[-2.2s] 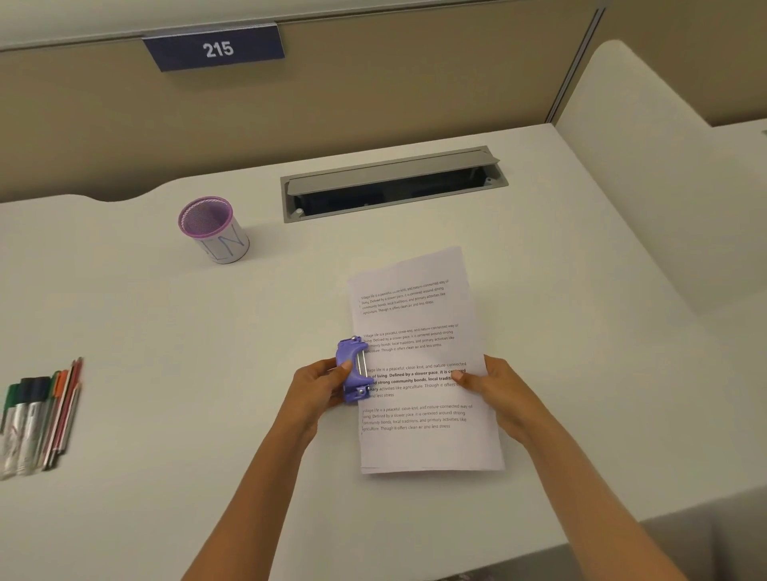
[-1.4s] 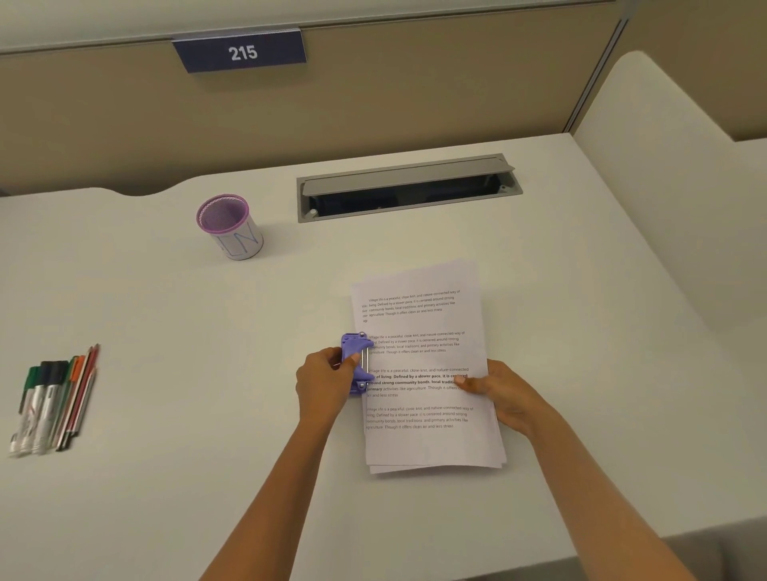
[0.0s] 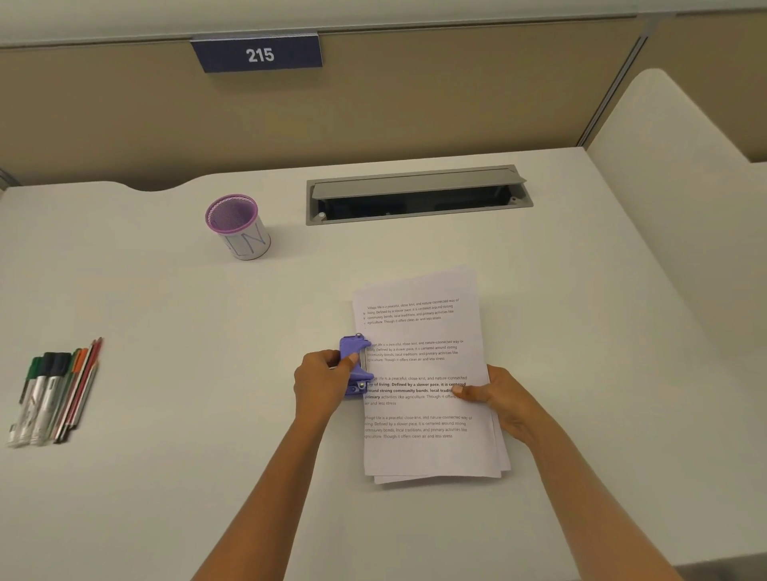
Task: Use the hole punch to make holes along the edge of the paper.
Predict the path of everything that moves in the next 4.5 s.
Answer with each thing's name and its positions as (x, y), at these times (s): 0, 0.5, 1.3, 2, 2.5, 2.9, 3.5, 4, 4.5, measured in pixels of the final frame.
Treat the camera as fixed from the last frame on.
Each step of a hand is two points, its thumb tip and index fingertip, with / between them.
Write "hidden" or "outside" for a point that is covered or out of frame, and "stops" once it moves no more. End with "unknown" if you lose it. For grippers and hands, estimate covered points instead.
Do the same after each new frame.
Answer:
purple hole punch: (356, 365) (356, 364) (354, 364) (358, 361) (362, 361) (362, 360) (361, 360) (361, 360) (371, 346)
left hand: (352, 353)/(353, 363) (352, 352)/(353, 360) (351, 351)/(353, 361) (353, 349)/(353, 365) (353, 350)/(350, 356) (352, 352)/(346, 347) (352, 353)/(348, 344) (348, 343)/(341, 335) (358, 319)/(341, 309)
right hand: (450, 394)/(446, 372) (443, 380)/(443, 363) (463, 363)/(456, 353) (463, 372)/(457, 359) (460, 389)/(458, 376) (464, 384)/(473, 367) (479, 383)/(481, 368) stops

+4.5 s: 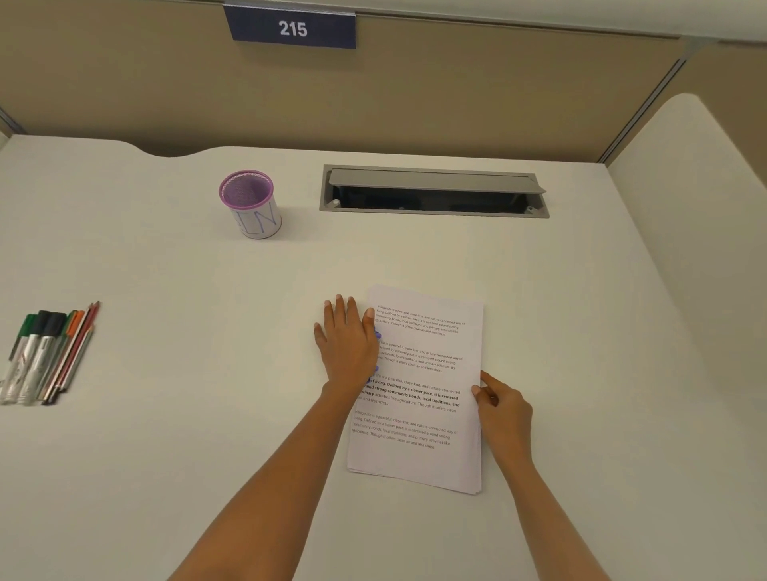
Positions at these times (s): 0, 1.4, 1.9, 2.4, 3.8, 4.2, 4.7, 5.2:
purple hole punch: (375, 340) (373, 336) (373, 342) (363, 361) (368, 356) (358, 356) stops
stack of printed paper: (421, 386) (419, 382) (422, 384) (425, 389) (474, 383) (488, 368) (531, 344) (599, 327)
left hand: (365, 313)/(348, 300) (353, 314)/(332, 297) (357, 311)/(330, 299) (332, 329)/(320, 319) (359, 337)/(348, 315) (435, 321)/(438, 310) (471, 307)/(484, 299) (540, 298)/(539, 301)
right hand: (477, 389)/(480, 370) (475, 397)/(476, 368) (474, 395)/(477, 369) (478, 397)/(477, 381) (528, 404)/(526, 389) (539, 393)/(536, 378) (584, 375)/(583, 361) (654, 339)/(650, 326)

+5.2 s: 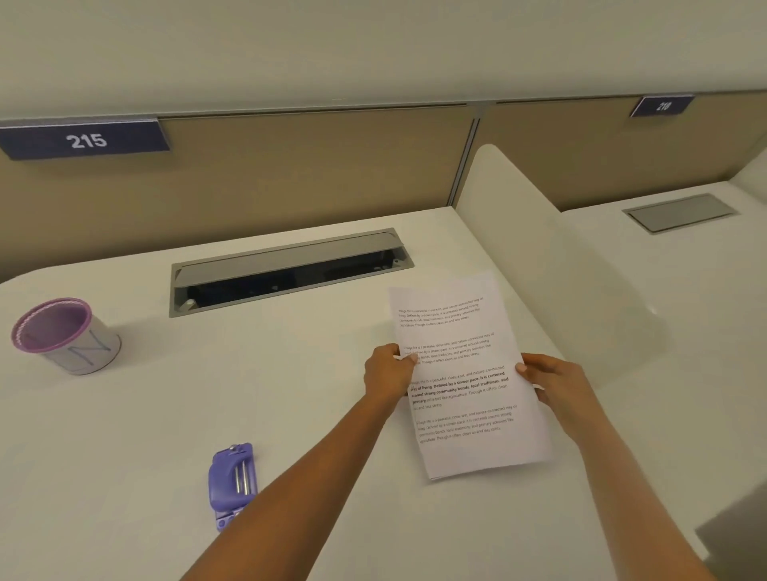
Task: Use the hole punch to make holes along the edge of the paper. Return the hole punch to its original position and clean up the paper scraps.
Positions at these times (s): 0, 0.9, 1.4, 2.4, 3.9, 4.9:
purple hole punch: (232, 484) (232, 484) (232, 484) (236, 477) (181, 423) (240, 370)
stack of printed paper: (466, 374) (488, 349) (488, 352) (479, 344) stops
left hand: (412, 356)/(413, 359) (435, 334)/(431, 333) (437, 337)/(432, 337) (237, 505)/(232, 500) (158, 449)/(157, 446) (205, 361)/(203, 346)
right hand: (518, 369)/(512, 356) (528, 336)/(528, 329) (531, 343)/(540, 339) (256, 465)/(237, 447) (238, 433)/(236, 406) (267, 359)/(269, 354)

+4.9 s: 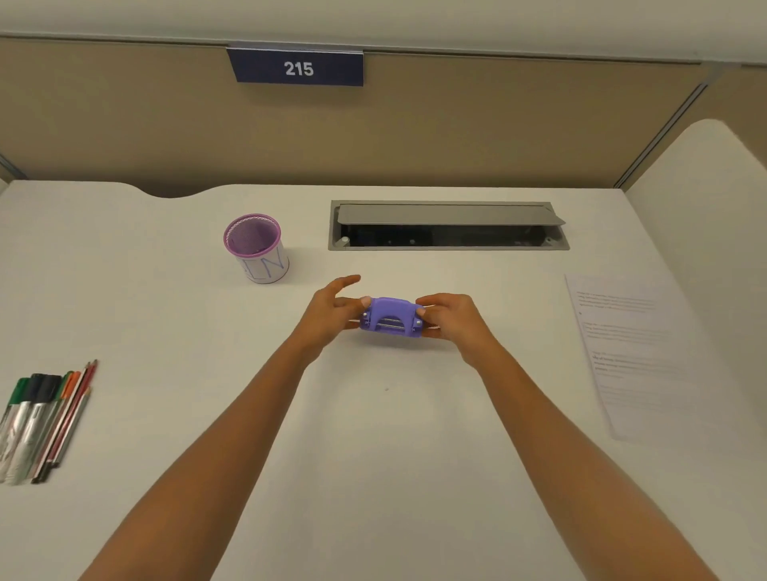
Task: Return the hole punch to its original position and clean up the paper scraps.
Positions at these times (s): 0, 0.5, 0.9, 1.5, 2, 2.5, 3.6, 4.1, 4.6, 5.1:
purple hole punch: (392, 317) (411, 291) (418, 271) stops
left hand: (368, 302)/(362, 288) (386, 272)/(378, 280) (389, 260)/(384, 268) (384, 274)/(381, 270) (343, 386)/(356, 370) (336, 419)/(347, 399) (338, 409)/(342, 390) (294, 351)/(291, 332) (266, 320)/(259, 302) (265, 333)/(259, 315)
right hand: (419, 314)/(417, 309) (438, 278)/(445, 291) (443, 255)/(451, 265) (455, 262)/(456, 266) (435, 353)/(432, 349) (389, 401)/(385, 392) (392, 395)/(387, 394) (311, 317)/(316, 312) (250, 238)/(253, 235) (251, 235)/(253, 231)

